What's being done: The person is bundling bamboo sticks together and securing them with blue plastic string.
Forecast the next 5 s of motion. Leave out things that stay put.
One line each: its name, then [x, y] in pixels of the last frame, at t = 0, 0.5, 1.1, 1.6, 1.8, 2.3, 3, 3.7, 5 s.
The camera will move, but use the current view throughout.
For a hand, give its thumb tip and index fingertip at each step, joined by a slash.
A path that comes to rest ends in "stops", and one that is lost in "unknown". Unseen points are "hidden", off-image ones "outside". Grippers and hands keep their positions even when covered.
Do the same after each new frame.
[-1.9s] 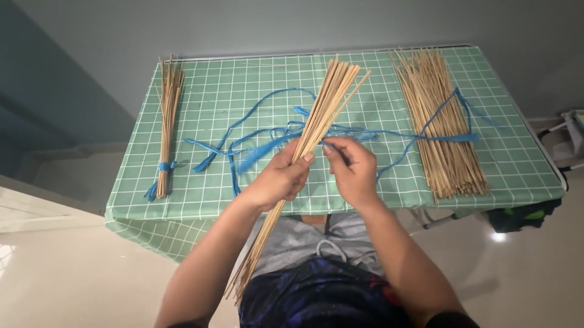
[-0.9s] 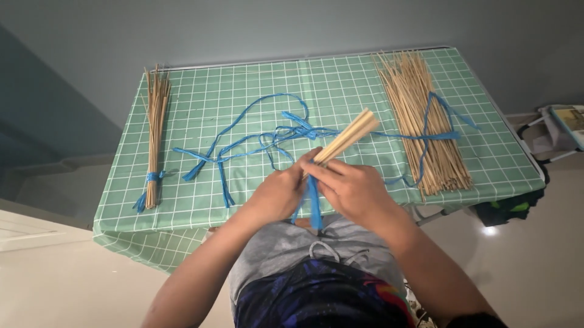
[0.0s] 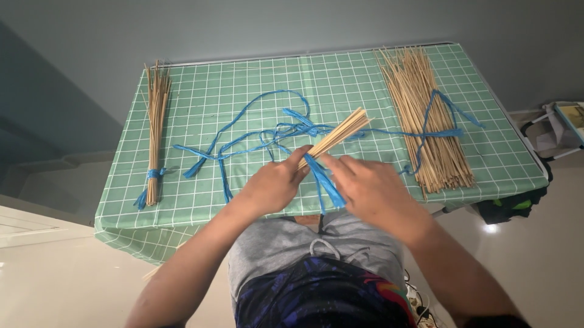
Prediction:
bundle of bamboo sticks: [287, 176] [267, 206] [296, 220] [285, 190] [270, 195] [275, 226] [262, 210] [287, 210] [297, 220]
blue plastic string: [312, 163] [334, 186] [346, 210] [320, 180] [317, 177] [344, 221] [326, 195] [332, 203] [336, 215]
left hand: [307, 171]/[311, 150] [317, 201]/[330, 178] [332, 229]/[339, 201] [310, 194]/[323, 152] [301, 189]/[311, 158] [308, 227]/[335, 204] [299, 200]/[324, 173] [302, 213]/[317, 185] [328, 233]/[327, 211]
right hand: [339, 175]/[319, 156] [337, 164]/[345, 165] [348, 184]/[343, 187] [323, 193]/[319, 196] [334, 198]/[328, 196] [340, 198]/[341, 205] [344, 204]/[340, 202] [337, 199]/[326, 180] [343, 195]/[342, 202]

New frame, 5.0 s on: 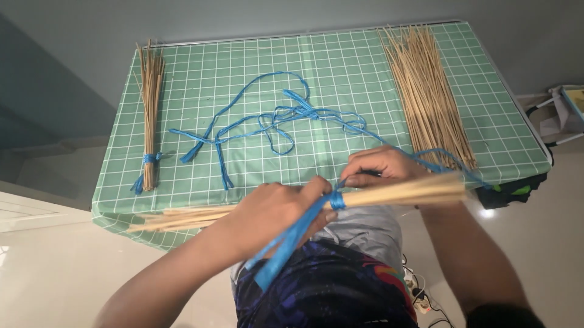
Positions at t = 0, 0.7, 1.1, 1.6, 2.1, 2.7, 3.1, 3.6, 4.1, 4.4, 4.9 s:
bundle of bamboo sticks: [297, 204] [299, 187] [301, 190] [296, 180] [293, 176] [294, 176] [298, 187] [302, 181] [280, 169] [261, 186] [270, 198]
blue plastic string: [336, 200] [327, 173] [329, 175] [324, 161] [327, 154] [331, 159] [332, 166] [335, 152] [327, 146] [332, 168] [344, 197]
left hand: [328, 217]/[327, 195] [323, 178]/[328, 179] [328, 175]/[305, 204] [319, 156]/[308, 195] [320, 160]/[325, 160] [317, 174]/[325, 152] [319, 175]/[322, 185] [327, 148]/[331, 179] [321, 153]/[310, 165] [325, 175]/[312, 170] [337, 214]/[322, 189]
right hand: [344, 179]/[343, 186] [328, 184]/[315, 164] [322, 186]/[320, 161] [345, 176]/[340, 166] [340, 184]/[338, 166] [342, 170]/[327, 166] [338, 175]/[331, 173] [343, 177]/[344, 157] [355, 192]/[352, 184] [378, 170]/[361, 161] [340, 169]/[333, 178]

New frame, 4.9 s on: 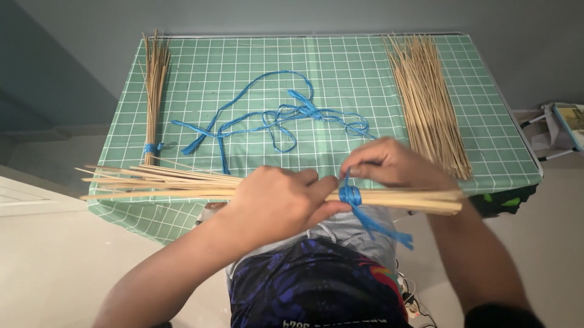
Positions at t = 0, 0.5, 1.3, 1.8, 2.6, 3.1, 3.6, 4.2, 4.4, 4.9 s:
bundle of bamboo sticks: [278, 191] [244, 176] [237, 186] [292, 186] [296, 209] [254, 197] [289, 179] [290, 183] [292, 186] [290, 190]
blue plastic string: [349, 195] [313, 153] [313, 162] [333, 171] [350, 213] [321, 181] [322, 149] [315, 133] [317, 137] [312, 139]
left hand: [344, 210]/[330, 186] [304, 164]/[297, 149] [305, 173]/[293, 162] [327, 186]/[318, 175] [346, 228]/[334, 209] [307, 190]/[298, 186] [317, 157]/[313, 179] [311, 136]/[313, 131] [317, 137]/[317, 130] [308, 133]/[311, 130]
right hand: [346, 168]/[338, 177] [357, 202]/[347, 192] [361, 209]/[352, 205] [341, 180]/[329, 187] [351, 161]/[343, 164] [369, 205]/[352, 197] [344, 175]/[344, 184] [327, 140]/[315, 135] [320, 132]/[320, 125] [319, 129]/[324, 123]

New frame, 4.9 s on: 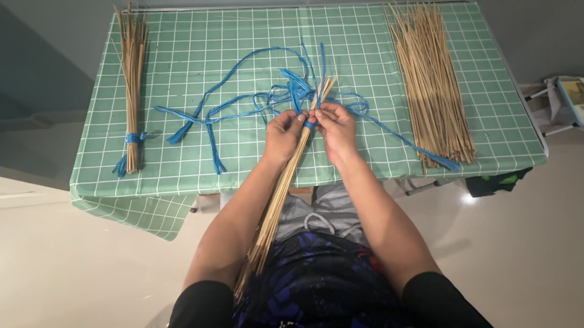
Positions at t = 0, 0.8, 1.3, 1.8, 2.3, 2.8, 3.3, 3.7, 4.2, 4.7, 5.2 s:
left hand: [304, 116]/[306, 113] [305, 117]/[306, 112] [310, 116]/[307, 108] [314, 112]/[314, 118] [302, 126]/[310, 122] [304, 122]/[300, 134] [303, 123]/[301, 133] [299, 121]/[296, 131] [300, 121]/[297, 133] [290, 116]/[284, 119] [297, 106]/[293, 115]
right hand: [315, 111]/[320, 105] [309, 113]/[315, 106] [304, 120]/[302, 111] [311, 102]/[309, 116] [317, 105]/[314, 101] [312, 129]/[311, 117] [303, 138]/[307, 129] [306, 133]/[311, 130] [306, 131]/[311, 135] [319, 134]/[325, 140] [329, 142]/[333, 149]

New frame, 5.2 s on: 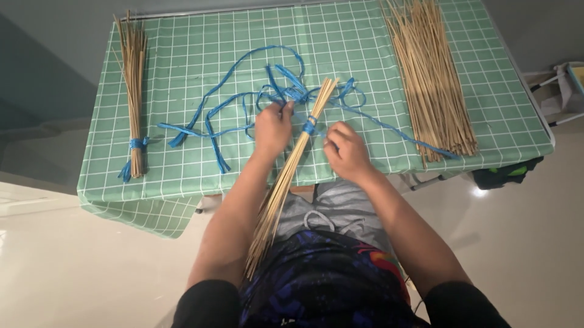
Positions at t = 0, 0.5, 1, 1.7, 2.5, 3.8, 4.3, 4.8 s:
bundle of bamboo sticks: [287, 176] [289, 179] [289, 178] [289, 180] [284, 185] stops
blue plastic string: [309, 128] [309, 128] [309, 128] [311, 128] [309, 126] [302, 131] [297, 132] [304, 132]
left hand: [293, 105]/[290, 114] [302, 118]/[298, 119] [300, 116]/[300, 118] [303, 118]/[308, 112] [311, 132]/[307, 118] [277, 111]/[292, 123] [286, 114]/[294, 122] [295, 117]/[304, 120]
right hand: [326, 140]/[330, 147] [320, 133]/[320, 145] [327, 127]/[326, 139] [323, 125]/[335, 112] [311, 123]/[319, 113] [307, 124]/[319, 104] [290, 150]/[294, 115] [297, 126]/[303, 123]

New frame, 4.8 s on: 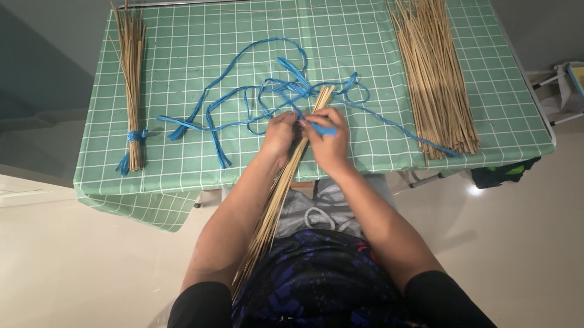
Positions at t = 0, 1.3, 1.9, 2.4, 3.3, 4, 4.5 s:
left hand: [298, 112]/[307, 114] [323, 120]/[321, 117] [311, 104]/[313, 116] [307, 104]/[313, 112] [317, 125]/[316, 114] [312, 108]/[310, 116] [310, 106]/[311, 115]
right hand: [301, 120]/[307, 117] [322, 112]/[320, 114] [327, 118]/[326, 121] [324, 123]/[333, 109] [324, 123]/[333, 90] [322, 134]/[337, 122] [326, 115]/[329, 113]

